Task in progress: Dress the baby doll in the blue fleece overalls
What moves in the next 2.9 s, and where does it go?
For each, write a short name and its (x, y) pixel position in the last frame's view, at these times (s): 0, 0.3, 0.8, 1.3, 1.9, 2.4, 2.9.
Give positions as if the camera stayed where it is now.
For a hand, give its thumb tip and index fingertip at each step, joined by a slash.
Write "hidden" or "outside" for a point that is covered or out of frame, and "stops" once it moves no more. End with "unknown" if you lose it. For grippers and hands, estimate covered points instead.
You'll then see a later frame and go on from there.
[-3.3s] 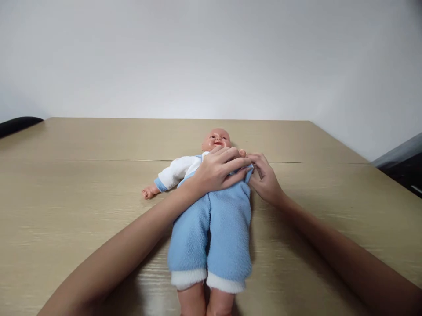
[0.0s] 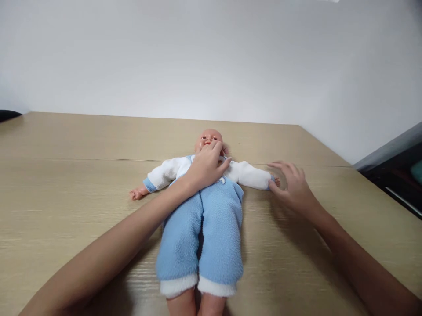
left hand: (230, 159)/(228, 156) (209, 167)/(209, 163) (179, 182)/(176, 187) (177, 175)/(174, 184) (232, 164)/(231, 157) (243, 186)/(247, 168) (233, 168)/(234, 152)
right hand: (270, 180)/(268, 166) (243, 192)/(237, 183) (239, 182)/(240, 187) (238, 184)/(239, 185) (262, 190)/(263, 168) (256, 191)/(265, 163) (239, 200)/(235, 187)

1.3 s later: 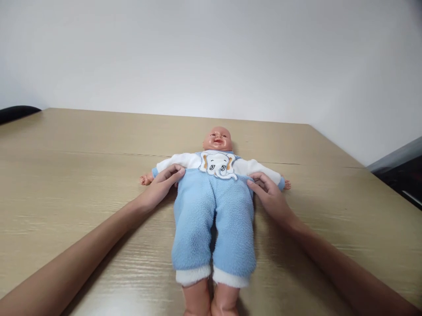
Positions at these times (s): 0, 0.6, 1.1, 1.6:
left hand: (187, 170)/(184, 179) (242, 161)/(241, 154) (251, 184)/(256, 166) (242, 165)/(243, 150)
right hand: (247, 181)/(248, 182) (270, 189)/(272, 167) (265, 189)/(275, 161) (247, 197)/(243, 184)

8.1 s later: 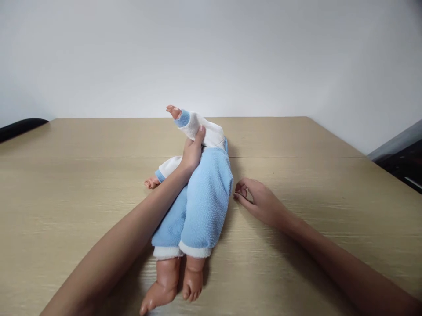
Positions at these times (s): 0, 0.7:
baby doll in blue fleece overalls: (202, 184) (218, 190)
left hand: (204, 125)/(209, 127) (250, 168)/(252, 153)
right hand: (238, 195)/(238, 194) (279, 157)/(258, 163)

